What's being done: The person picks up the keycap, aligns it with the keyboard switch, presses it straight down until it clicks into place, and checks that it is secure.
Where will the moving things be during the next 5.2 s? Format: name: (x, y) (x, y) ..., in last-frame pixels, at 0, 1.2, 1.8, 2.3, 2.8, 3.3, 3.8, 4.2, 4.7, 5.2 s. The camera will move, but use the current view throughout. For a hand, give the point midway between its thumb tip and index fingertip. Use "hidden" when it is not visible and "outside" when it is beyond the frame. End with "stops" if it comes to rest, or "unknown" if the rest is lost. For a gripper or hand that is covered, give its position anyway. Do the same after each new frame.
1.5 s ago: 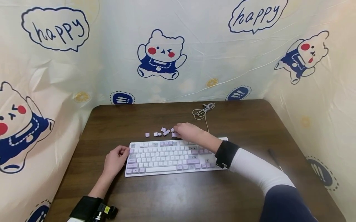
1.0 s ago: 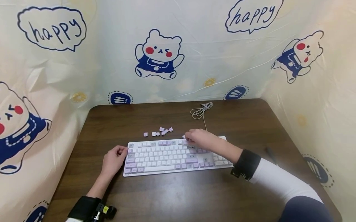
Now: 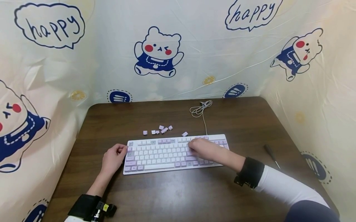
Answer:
right hand: (187, 153) (184, 152) (182, 151) (181, 150) (182, 151) (176, 135) (163, 126) (159, 130) (160, 131) (156, 131)

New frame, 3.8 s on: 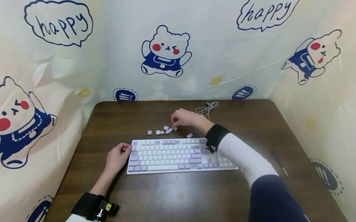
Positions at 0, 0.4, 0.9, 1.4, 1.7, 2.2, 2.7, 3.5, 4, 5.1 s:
wide purple Backspace keycap: (169, 131) (168, 131) (169, 131) (168, 133) (170, 133) (170, 132) (171, 132) (193, 139) (197, 146) (196, 147)
right hand: (168, 127) (164, 130) (165, 132) (161, 131) (162, 132) (165, 133) (166, 132) (187, 140) (191, 147) (191, 147)

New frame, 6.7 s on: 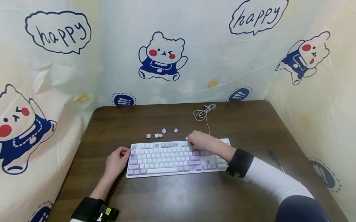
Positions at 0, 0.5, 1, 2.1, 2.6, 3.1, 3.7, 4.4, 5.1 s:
small purple keycap: (176, 130) (176, 130) (176, 130) (176, 130) (176, 130) (175, 130) (175, 130) (188, 138) (207, 157)
right hand: (188, 149) (188, 149) (187, 149) (193, 138) (187, 136) (173, 130) (170, 131) (184, 140) (202, 158)

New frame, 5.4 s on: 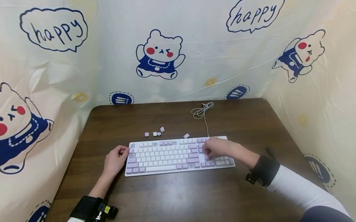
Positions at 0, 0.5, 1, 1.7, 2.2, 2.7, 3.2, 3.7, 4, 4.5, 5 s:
right hand: (203, 158) (202, 159) (203, 159) (200, 159) (201, 160) (200, 160) (199, 157) (184, 140) (169, 130) (155, 128) (155, 131)

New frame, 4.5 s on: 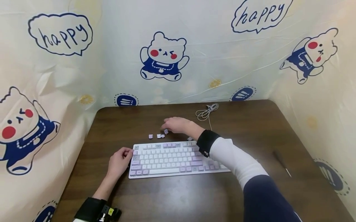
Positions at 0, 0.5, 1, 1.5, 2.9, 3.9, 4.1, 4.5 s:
small purple keycap: (166, 131) (166, 132) (169, 130) (173, 131) (195, 165) (195, 168) stops
right hand: (159, 130) (159, 133) (164, 131) (166, 132) (189, 165) stops

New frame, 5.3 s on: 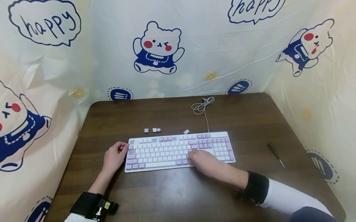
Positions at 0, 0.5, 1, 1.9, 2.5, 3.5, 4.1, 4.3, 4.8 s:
left hand: (122, 146) (122, 146) (121, 147) (121, 147) (121, 143) (155, 131) stops
right hand: (185, 161) (184, 158) (185, 155) (221, 129) (220, 134) stops

